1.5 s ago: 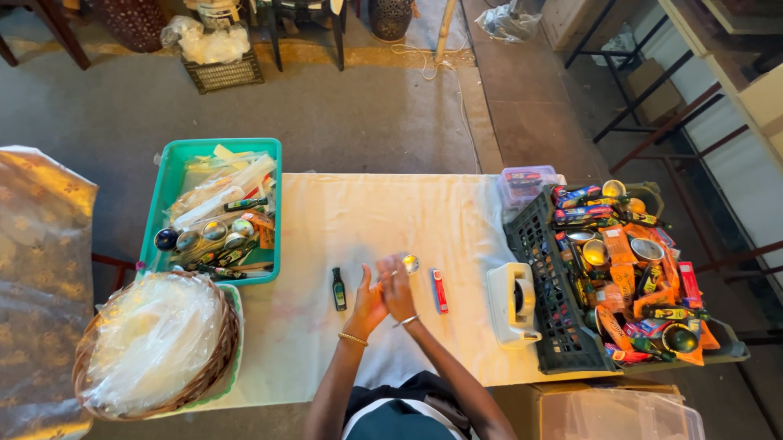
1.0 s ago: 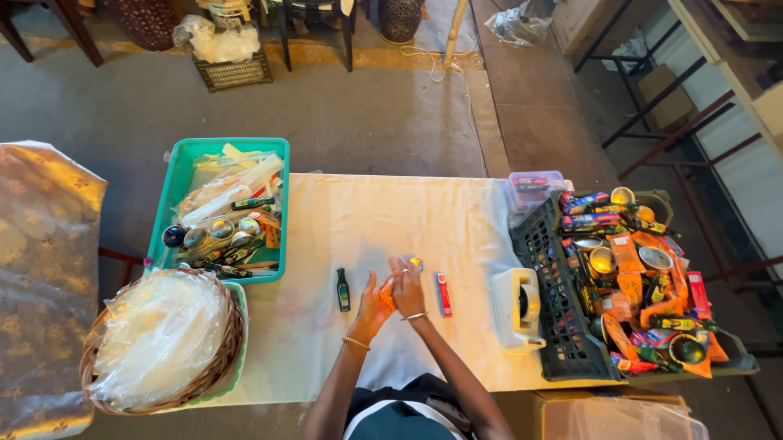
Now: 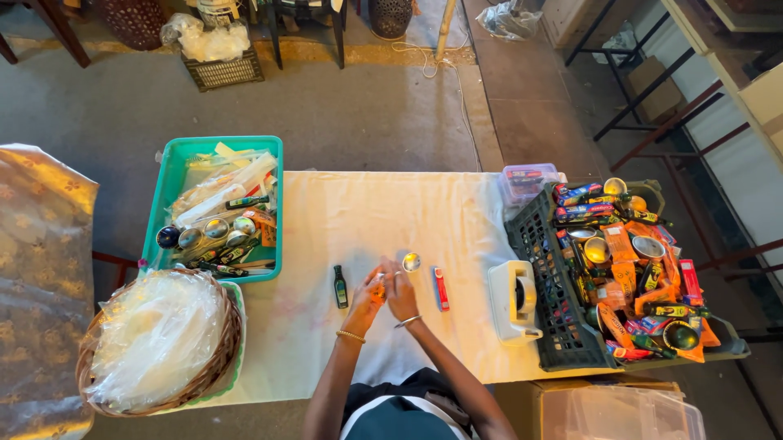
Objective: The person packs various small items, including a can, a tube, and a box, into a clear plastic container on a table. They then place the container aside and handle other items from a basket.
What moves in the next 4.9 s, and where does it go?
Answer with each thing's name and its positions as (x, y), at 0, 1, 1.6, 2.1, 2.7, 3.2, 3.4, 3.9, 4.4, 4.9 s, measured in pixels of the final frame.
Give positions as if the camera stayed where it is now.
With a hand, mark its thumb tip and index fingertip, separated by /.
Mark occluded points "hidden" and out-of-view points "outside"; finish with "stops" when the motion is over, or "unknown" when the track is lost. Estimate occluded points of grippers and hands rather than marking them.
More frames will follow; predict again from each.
small orange packet: (378, 291) hidden (388, 295) hidden hidden hidden (376, 311) (354, 286) (349, 280) (349, 280)
small shiny metal cup: (411, 262) (411, 262) (411, 262) (411, 262) (411, 262) (411, 262) (411, 262) (400, 266) (373, 297) (373, 292)
brownish wiping cloth: (387, 266) hidden (399, 278) (381, 262) (387, 275) (391, 283) (393, 287) (395, 269) (381, 282) hidden
left hand: (379, 278)/(384, 268) (359, 271)/(378, 266) (402, 306)/(389, 277) (379, 279)/(393, 271) (344, 271)/(370, 264) (386, 285)/(383, 310) (384, 298)/(380, 312) (374, 298)/(360, 284) (358, 286)/(373, 282) (369, 287)/(373, 283)
right hand: (389, 272)/(387, 256) (367, 292)/(366, 270) (396, 270)/(401, 271) (399, 270)/(394, 256) (358, 296)/(355, 273) (375, 295)/(376, 288) (388, 285)/(390, 292) (391, 281)/(393, 265) (374, 281)/(379, 278) (376, 282)/(368, 265)

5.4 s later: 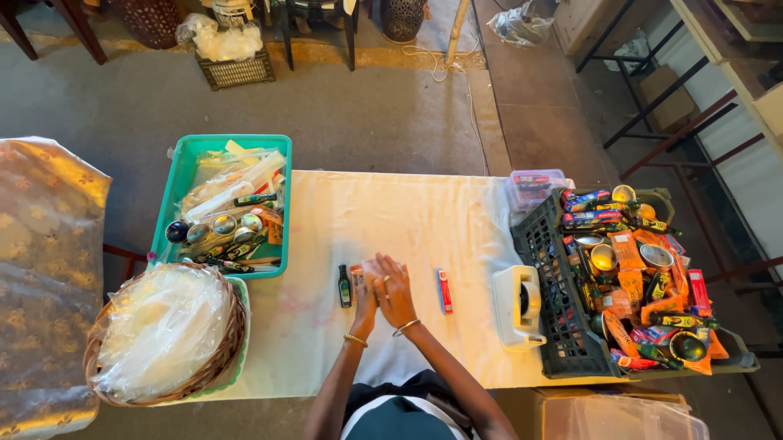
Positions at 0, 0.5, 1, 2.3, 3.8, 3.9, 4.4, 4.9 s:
brownish wiping cloth: hidden hidden hidden (402, 303) (403, 274) (401, 276) (392, 281) (391, 279)
left hand: (370, 275)/(371, 267) (379, 275)/(381, 273) (375, 274)/(383, 271) (406, 301)/(407, 282) (403, 299)/(402, 279) (396, 294)/(396, 277) (389, 288)/(387, 273) (394, 299)/(395, 274)
right hand: (377, 278)/(373, 260) (387, 272)/(384, 253) (381, 278)/(376, 265) (409, 268)/(393, 274) (407, 267)/(404, 267) (395, 271)/(392, 268) (400, 266)/(393, 267) (404, 268)/(392, 266)

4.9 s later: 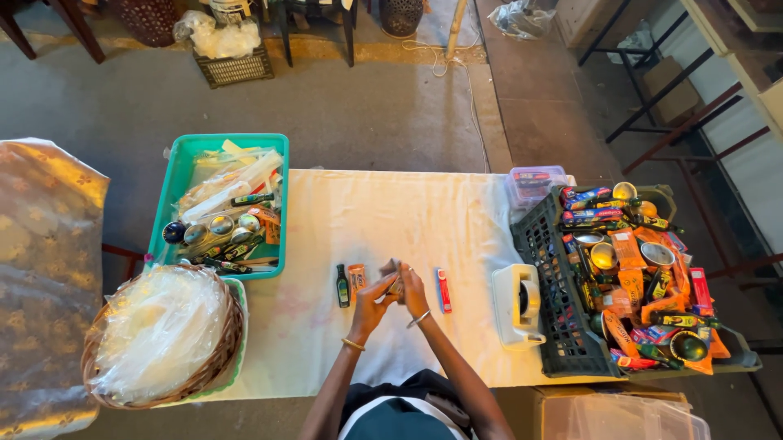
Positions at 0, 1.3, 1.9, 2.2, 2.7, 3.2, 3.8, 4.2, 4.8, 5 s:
small shiny metal cup: hidden hidden (399, 278) (389, 279) (391, 282) (394, 284) (383, 286) (376, 286) (368, 285) (365, 285)
red and blue toothpaste box: (443, 288) (443, 288) (443, 288) (443, 288) (443, 288) (443, 288) (443, 288) (443, 288) (421, 286) (414, 285)
brownish wiping cloth: (391, 276) (387, 280) (408, 282) (406, 274) (398, 272) (390, 270) (386, 278) (392, 286) (425, 280) (420, 277)
left hand: (395, 296)/(395, 271) (391, 289)/(392, 288) (388, 282)/(391, 271) (376, 275)/(383, 275) (387, 283)/(382, 260) (396, 287)/(394, 271) (392, 286)/(393, 284) (395, 302)/(391, 284) (366, 296)/(376, 284) (393, 300)/(391, 284)
right hand: (404, 266)/(392, 263) (391, 278)/(388, 264) (419, 262)/(400, 265) (402, 268)/(399, 267) (392, 273)/(393, 264) (408, 264)/(385, 262) (390, 276)/(379, 272) (398, 276)/(388, 280) (427, 295)/(438, 269) (421, 282)/(432, 263)

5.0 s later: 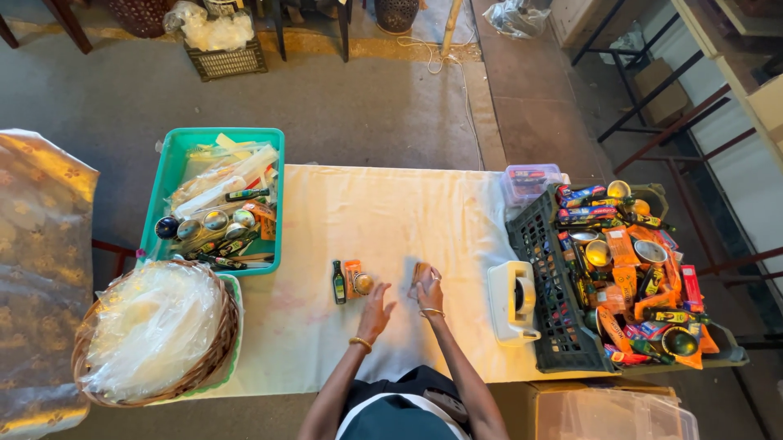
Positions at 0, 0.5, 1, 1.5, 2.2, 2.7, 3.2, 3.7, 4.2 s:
red and blue toothpaste box: (412, 284) (395, 282) (381, 284) (393, 280) (397, 269) (393, 263) (378, 261) (385, 266) (394, 272)
brownish wiping cloth: (418, 276) (394, 287) (392, 301) (403, 300) (411, 283) (409, 278) (411, 284) (395, 286) (405, 287)
left hand: (391, 299)/(390, 282) (389, 272)/(383, 259) (374, 267)/(370, 255) (389, 281)/(392, 264) (393, 272)/(396, 262) (385, 262)/(384, 252) (384, 266)/(389, 266) (394, 267)/(394, 283) (404, 267)/(396, 277)
right hand: (419, 281)/(431, 262) (401, 270)/(402, 287) (393, 277)/(379, 283) (404, 267)/(390, 286) (415, 271)/(415, 279) (415, 264)/(413, 269) (417, 272)/(416, 268) (394, 283)/(395, 262) (411, 265)/(406, 275)

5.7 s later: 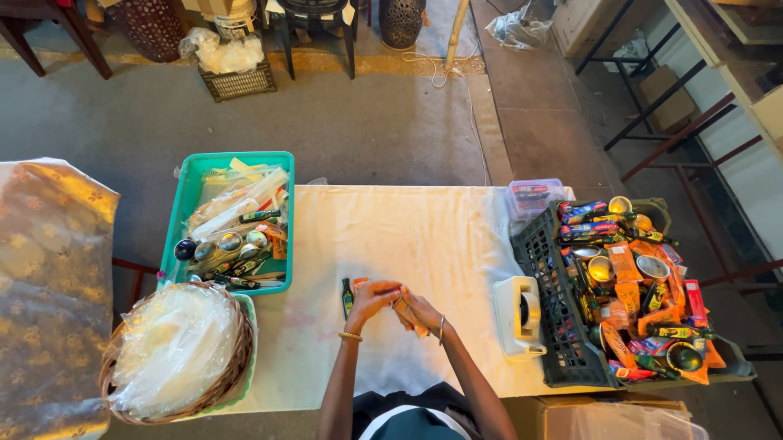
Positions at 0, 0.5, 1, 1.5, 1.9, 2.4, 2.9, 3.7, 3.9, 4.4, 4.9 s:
red and blue toothpaste box: (399, 296) (397, 298) (397, 291) (402, 294) (404, 296) (394, 293) (393, 294) (412, 301) (403, 295) (378, 286) (360, 283)
brownish wiping cloth: (410, 317) (406, 300) (410, 297) (412, 296) (414, 294) (409, 299) (412, 298) (430, 298) (444, 295) (461, 295) (493, 303)
left hand: (397, 293)/(399, 286) (396, 289)/(393, 287) (396, 281)/(391, 285) (408, 296)/(405, 290) (420, 309)/(407, 291) (407, 290)/(391, 289) (389, 278)/(379, 293) (401, 290)/(397, 292) (388, 290)/(385, 290) (376, 299)/(372, 296) (316, 296)/(313, 289)
right hand: (404, 287)/(398, 312) (389, 312)/(406, 304) (397, 305)/(411, 293) (402, 299)/(413, 278) (410, 291)/(413, 284) (394, 303)/(405, 294) (393, 309)/(407, 293) (434, 281)/(419, 300) (438, 287)/(441, 302) (449, 306)/(469, 290) (474, 313)/(485, 303)

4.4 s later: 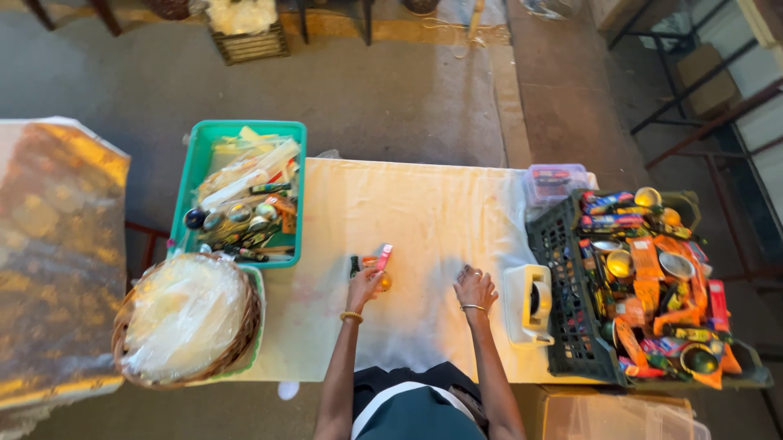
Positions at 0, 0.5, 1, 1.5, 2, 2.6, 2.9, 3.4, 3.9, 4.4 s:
red and blue toothpaste box: (383, 259) (361, 255) stops
brownish wiping cloth: (466, 274) (498, 284) (472, 286) stops
clear plastic bag: hidden hidden hidden (226, 251) (235, 241) (375, 229) (372, 245) (372, 254) (385, 260) (367, 262)
left hand: (380, 271)/(377, 268) (319, 266)/(317, 258) (223, 282)/(196, 267) (234, 287)/(212, 274) (232, 297)/(218, 282) (281, 261)/(264, 249) (350, 263)/(351, 261) (383, 270)/(368, 266) (364, 260)/(363, 261) (374, 262)/(372, 262)
right hand: (454, 284)/(476, 268) (478, 292)/(491, 283) (321, 267)/(319, 259) (237, 253)/(240, 252) (251, 247)/(260, 244) (408, 235)/(416, 229) (409, 256)/(418, 248) (384, 257)/(393, 251) (405, 258)/(416, 252) (382, 268)/(380, 260)

